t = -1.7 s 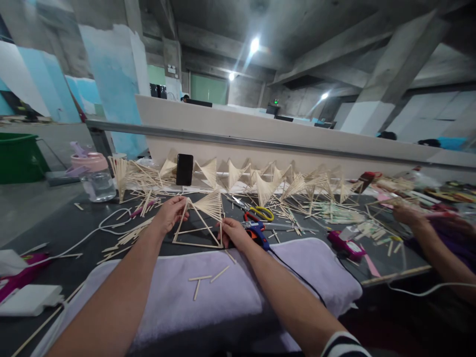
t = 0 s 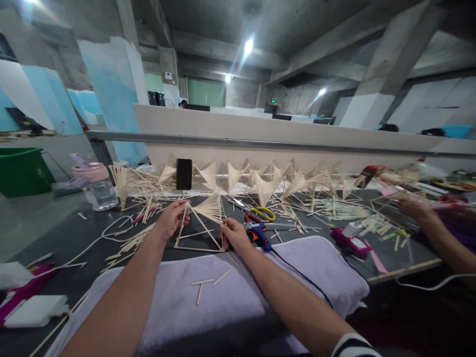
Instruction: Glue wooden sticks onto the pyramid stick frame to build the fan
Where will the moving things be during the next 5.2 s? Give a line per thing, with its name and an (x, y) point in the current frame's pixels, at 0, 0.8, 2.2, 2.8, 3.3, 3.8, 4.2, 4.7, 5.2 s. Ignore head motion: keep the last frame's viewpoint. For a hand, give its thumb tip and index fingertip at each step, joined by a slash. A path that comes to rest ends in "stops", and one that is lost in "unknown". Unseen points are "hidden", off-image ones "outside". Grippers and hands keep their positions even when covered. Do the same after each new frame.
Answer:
left hand: (189, 207)/(190, 203) (190, 207)/(191, 205) (187, 236)/(188, 231) (169, 220)/(167, 217) unknown

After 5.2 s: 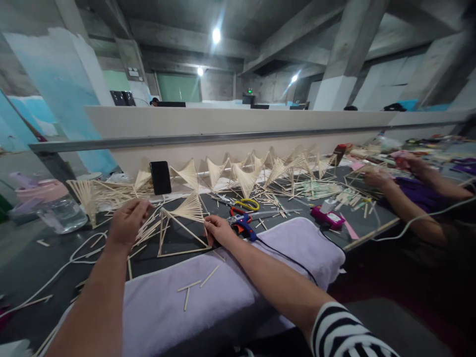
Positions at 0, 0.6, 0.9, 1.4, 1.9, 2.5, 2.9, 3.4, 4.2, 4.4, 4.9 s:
blue hot glue gun: (244, 227) (244, 227) (244, 227) (244, 227) (244, 222) (232, 219) (230, 217) (230, 219) (236, 216) (239, 217) (241, 223)
left hand: (152, 204)/(155, 207) (199, 221)/(198, 221) (199, 219)/(198, 220) (197, 219)/(196, 221) (197, 219)/(197, 220) (197, 220)/(196, 221) stops
right hand: (204, 223)/(203, 226) (204, 222)/(203, 225) (204, 226)/(202, 225) (241, 221)/(244, 217) (245, 225)/(246, 224) (230, 230)/(230, 217) (228, 227)/(226, 216) (227, 228)/(226, 217) (231, 225)/(231, 223) (235, 221)/(237, 224) (240, 220)/(238, 225)

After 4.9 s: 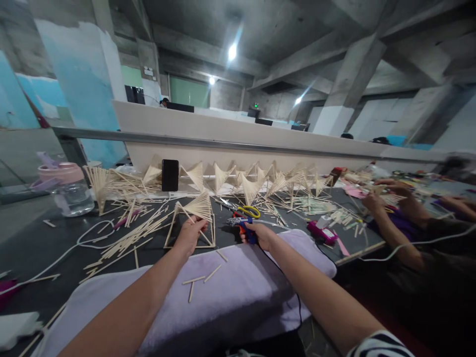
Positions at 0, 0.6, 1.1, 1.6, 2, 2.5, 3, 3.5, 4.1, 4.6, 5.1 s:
blue hot glue gun: (245, 226) (257, 228) (253, 231) (258, 227) (266, 220) (256, 229) (252, 226) (247, 231) (249, 223) (258, 245) (254, 247)
left hand: (209, 220)/(208, 218) (212, 224)/(210, 220) (211, 219)/(209, 219) (217, 225)/(214, 223) (210, 235)/(204, 231) (292, 264)/(301, 280) (252, 261)/(248, 267) (243, 232)/(239, 236) (232, 266)/(231, 266) (252, 243)/(248, 241) (240, 242)/(238, 249)
right hand: (244, 224)/(242, 228) (257, 226)/(256, 227) (252, 230)/(253, 230) (256, 232)/(257, 226) (267, 230)/(273, 215) (261, 239)/(260, 220) (261, 237)/(258, 215) (256, 237)/(248, 216) (253, 232)/(246, 208) (257, 252)/(266, 221) unknown

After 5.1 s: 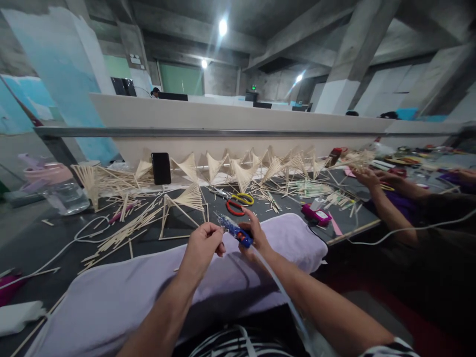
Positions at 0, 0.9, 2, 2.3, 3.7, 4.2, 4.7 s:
blue hot glue gun: (239, 233) (232, 235) (238, 244) (238, 245) (245, 228) (232, 215) (235, 216)
left hand: (224, 229)/(222, 236) (224, 237)/(224, 243) (201, 220)/(202, 227) (198, 222)/(197, 226) (211, 238)/(210, 243) (137, 268)/(133, 256) (186, 253)/(182, 264)

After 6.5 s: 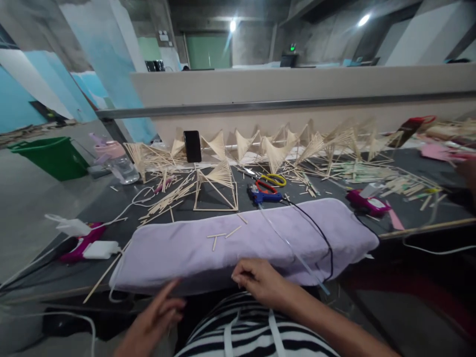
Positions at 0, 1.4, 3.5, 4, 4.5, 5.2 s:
left hand: (174, 305)/(179, 282) (236, 209)/(230, 213) (178, 186)/(177, 186) (173, 188)/(171, 186) unknown
right hand: (238, 279)/(237, 286) (242, 212)/(236, 211) unknown

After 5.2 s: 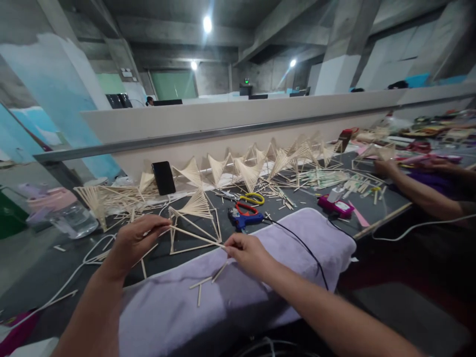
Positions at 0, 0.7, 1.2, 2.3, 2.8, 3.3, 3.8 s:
long wooden stick: (197, 236) (192, 207) (196, 215) (198, 218) (196, 216) stops
right hand: (227, 246)/(226, 249) (221, 218)/(220, 220) (230, 224)/(229, 226) (229, 226)/(228, 228) (225, 225)/(221, 227) (220, 219)/(215, 222) (221, 220)/(214, 222)

